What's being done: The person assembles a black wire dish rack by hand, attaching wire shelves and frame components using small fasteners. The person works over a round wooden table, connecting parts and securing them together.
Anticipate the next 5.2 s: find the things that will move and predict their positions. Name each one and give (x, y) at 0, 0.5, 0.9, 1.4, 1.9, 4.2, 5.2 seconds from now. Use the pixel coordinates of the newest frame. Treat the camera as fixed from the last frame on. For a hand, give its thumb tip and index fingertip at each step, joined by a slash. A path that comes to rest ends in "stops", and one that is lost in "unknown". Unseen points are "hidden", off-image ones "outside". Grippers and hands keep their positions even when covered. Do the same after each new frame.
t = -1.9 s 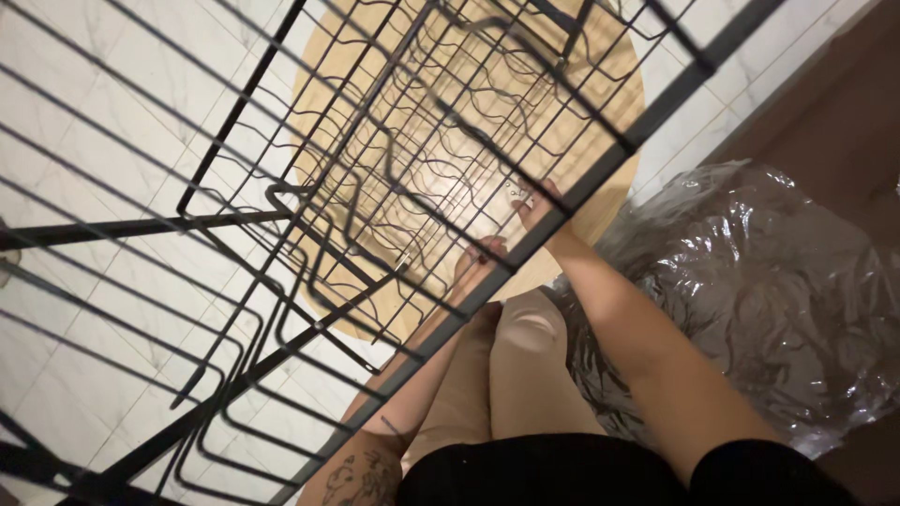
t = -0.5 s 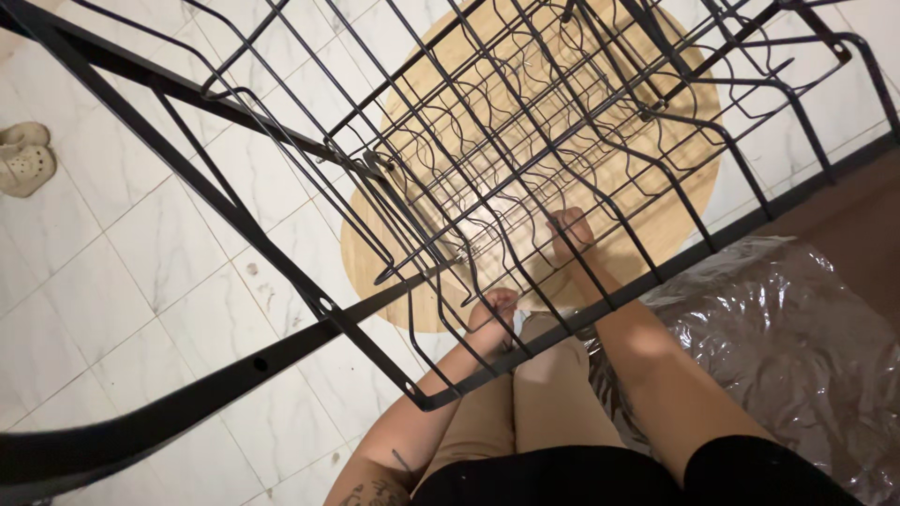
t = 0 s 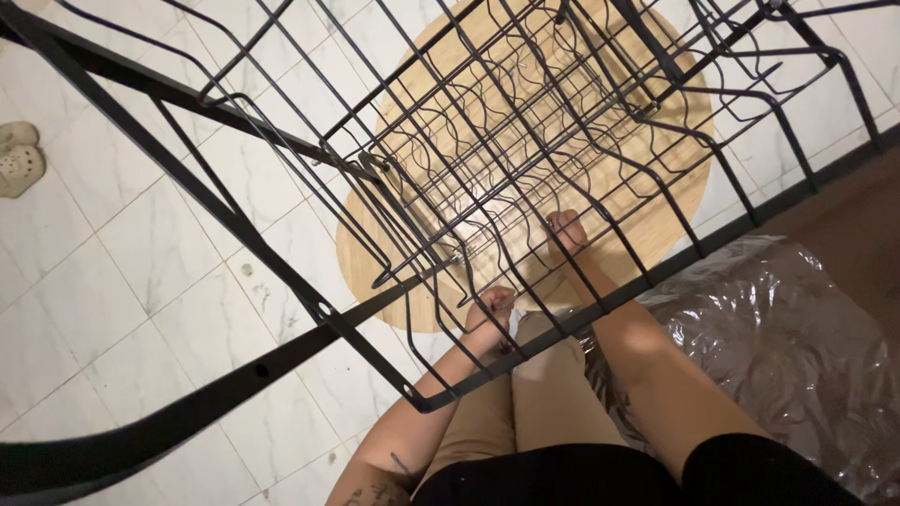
black wire plate shelf: (506, 112) (506, 112) (506, 112) (506, 112) outside hidden hidden
left hand: (507, 307)/(515, 297) (507, 309)/(509, 298) (468, 325)/(475, 316) (204, 213)/(190, 188) (93, 56)/(90, 37) (516, 260)/(519, 256) (442, 340)/(444, 338)
right hand: (543, 221)/(548, 214) (568, 238)/(570, 236) (549, 299)/(544, 299) (404, 272)/(420, 244) outside unknown

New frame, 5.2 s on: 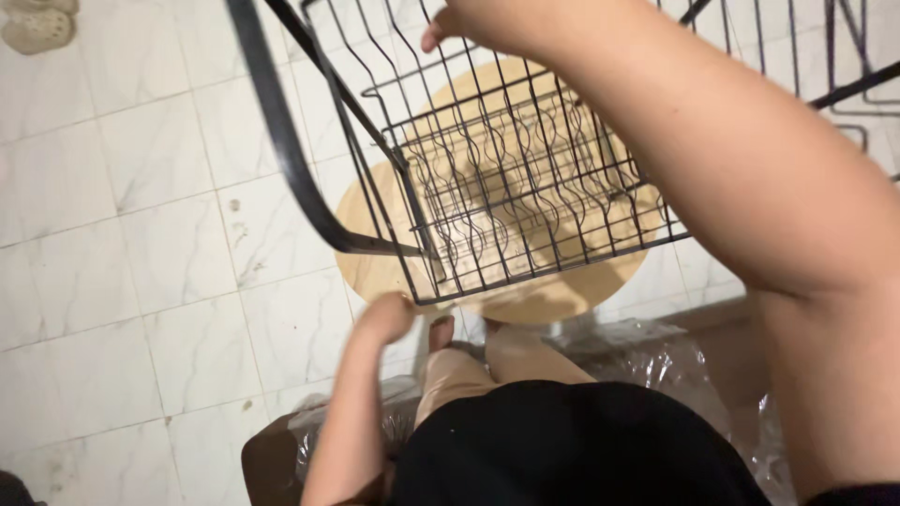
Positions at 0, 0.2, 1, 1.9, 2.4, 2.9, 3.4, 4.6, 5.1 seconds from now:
black wire plate shelf: hidden hidden (652, 70) (681, 90) (698, 90) (693, 88) (681, 91) (842, 82) outside
small black wrench: hidden hidden hidden hidden (855, 113) (852, 112) (863, 114) (876, 135) (880, 186)
left hand: (411, 304)/(411, 305) (318, 183)/(322, 174) (515, 292)/(519, 223) (501, 288)/(535, 272) (499, 292)/(542, 273) (505, 293)/(544, 273) (524, 303)/(545, 276) (562, 356)/(594, 336) (596, 183)/(711, 128)

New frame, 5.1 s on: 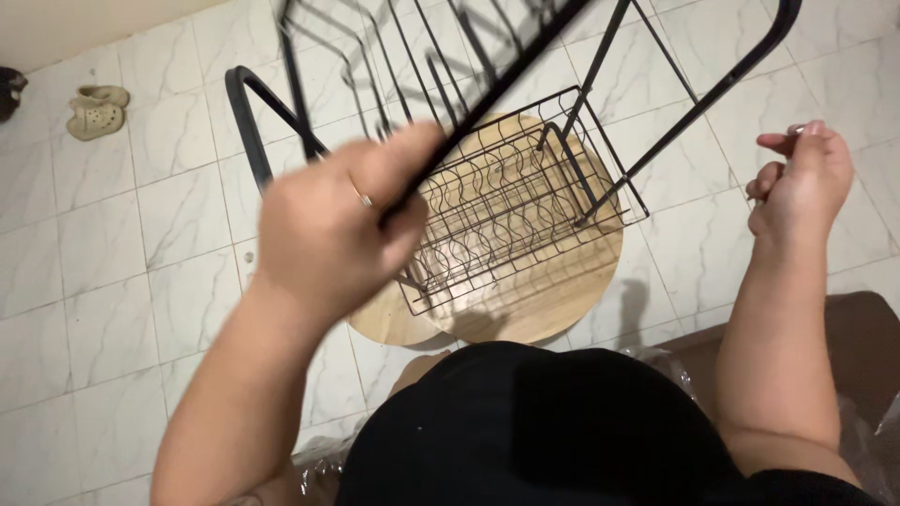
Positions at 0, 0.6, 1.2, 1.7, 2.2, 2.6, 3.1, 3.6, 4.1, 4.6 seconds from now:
black wire dish rack frame: (503, 197) (503, 197) (503, 197) (510, 204) (507, 201) (513, 219) stops
black wire plate shelf: (429, 56) (33, 63) (174, 193) (285, 263) (305, 274) (317, 278) (327, 284) (322, 270) (307, 260) (316, 255)
small round wooden table: (408, 281) (408, 281) (408, 281) (408, 281) (408, 281) (380, 278) (383, 275) (358, 266) (328, 261) (327, 265)
left hand: (407, 176)/(433, 137) (71, 181)/(87, 109) (232, 300)/(225, 273) (320, 337)/(317, 316) (343, 336)/(341, 321) (348, 341)/(348, 325) (360, 354)/(354, 331) (351, 332)/(351, 315) (356, 324)/(341, 300) (360, 309)/(354, 295)
right hand: (821, 127)/(797, 136) (649, 264)/(639, 270) (513, 301)/(515, 310) (513, 287)/(513, 284) (506, 289)/(513, 289) (424, 329)/(426, 340) (437, 321)/(437, 333) (398, 314)/(433, 308) (366, 335)/(396, 315) (382, 351)/(392, 345)

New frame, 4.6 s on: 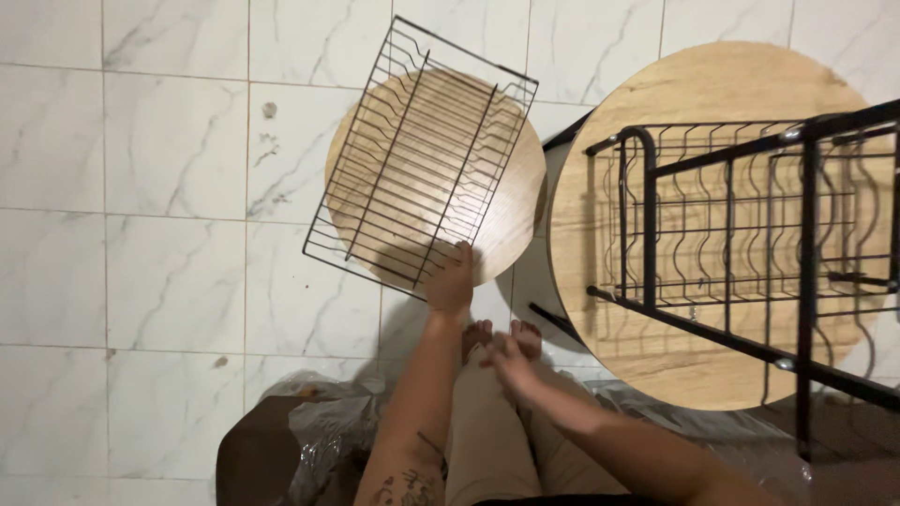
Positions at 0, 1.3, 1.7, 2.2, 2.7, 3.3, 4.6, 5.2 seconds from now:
black wire dish rack frame: (773, 218) (773, 218) (773, 218) (773, 218) (773, 218) (773, 218) (822, 238) (772, 211)
black wire plate shelf: (422, 162) (412, 185) (429, 168) (445, 167) (442, 166) (445, 165) (454, 173) (454, 173)
left hand: (461, 265)/(460, 243) (447, 273)/(455, 248) (457, 268)/(468, 241) (457, 267)/(466, 234) (455, 285)/(462, 240) (445, 298)/(453, 253) (859, 432)/outside (883, 369)/(896, 352)
right hand: (484, 341)/(489, 329) (583, 401)/(566, 396) (571, 401)/(554, 392) (579, 392)/(562, 388) (578, 393)/(561, 385) (583, 407)/(569, 396) outside outside

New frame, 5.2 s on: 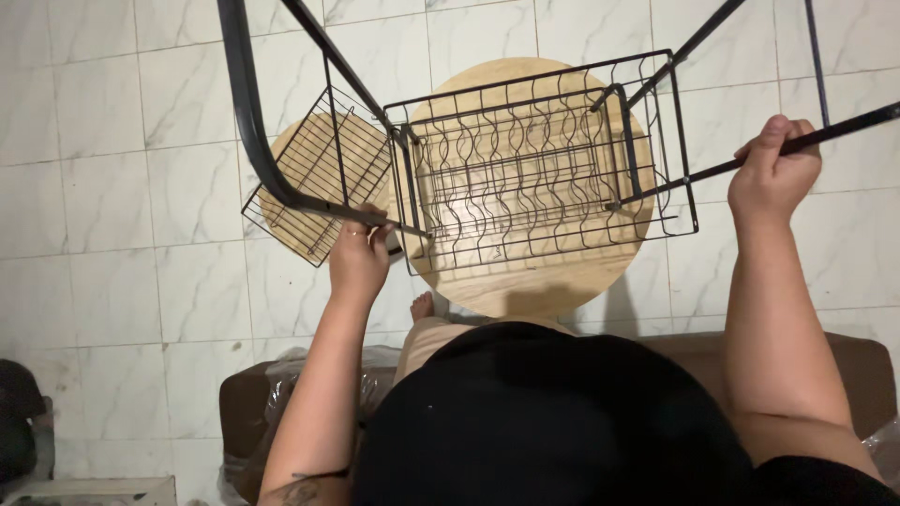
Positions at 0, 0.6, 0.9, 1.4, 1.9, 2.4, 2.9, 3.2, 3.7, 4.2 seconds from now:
left hand: (386, 224)/(376, 213) (387, 216)/(377, 205) (380, 215)/(373, 204) (378, 231)/(379, 216) (389, 234)/(393, 212) (395, 229)/(393, 217) (402, 237)/(403, 226) (401, 237)/(403, 228) (394, 234)/(396, 223) (393, 227)/(396, 217)
right hand: (778, 123)/(758, 151) (783, 131)/(765, 151) (773, 138)/(764, 151) (686, 250)/(701, 232) (574, 258)/(577, 230) (702, 198)/(752, 180) (729, 152)/(728, 144) (726, 152)/(724, 144) (722, 153)/(717, 148) (719, 160)/(717, 154)

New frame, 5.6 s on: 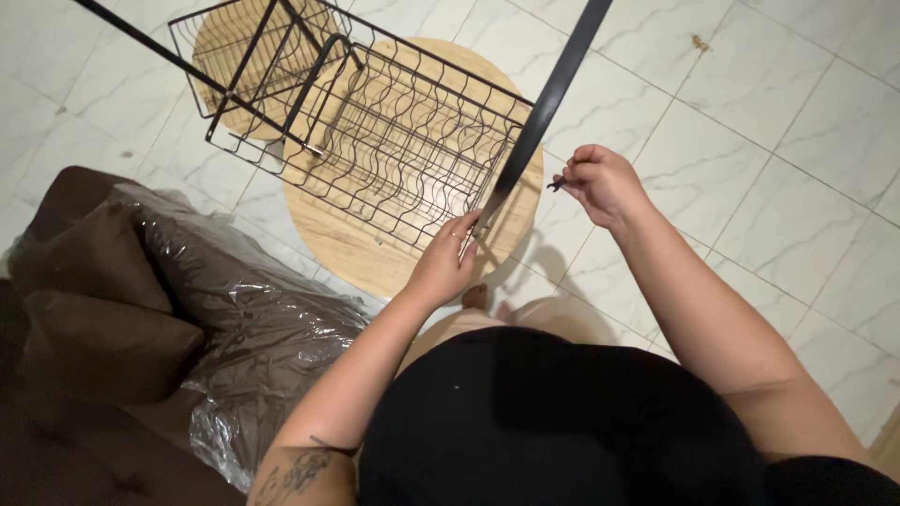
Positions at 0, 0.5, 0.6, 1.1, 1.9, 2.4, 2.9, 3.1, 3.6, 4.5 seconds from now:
black wire dish rack frame: (380, 134) (435, 130) stops
small black wrench: (558, 183) (568, 110) (567, 107) (554, 116) (551, 100) (550, 100) (550, 101) (551, 104) (547, 102) hidden
left hand: (474, 245)/(478, 209) (473, 236)/(460, 214) (477, 249)/(459, 238) (544, 192)/(536, 168) (536, 123)/(533, 109) (529, 131)/(536, 116) (529, 129)/(532, 118) (530, 128)/(536, 114) (528, 131)/(532, 121) (525, 129)/(528, 124)
right hand: (569, 171)/(576, 157) (584, 102)/(583, 96) (579, 97)/(579, 93) (562, 105)/(559, 102) (559, 95)/(555, 94) (553, 92)/(551, 89) (560, 90)/(558, 91) (560, 92)/(558, 96) (554, 90)/(554, 89) (565, 85)/(564, 91)

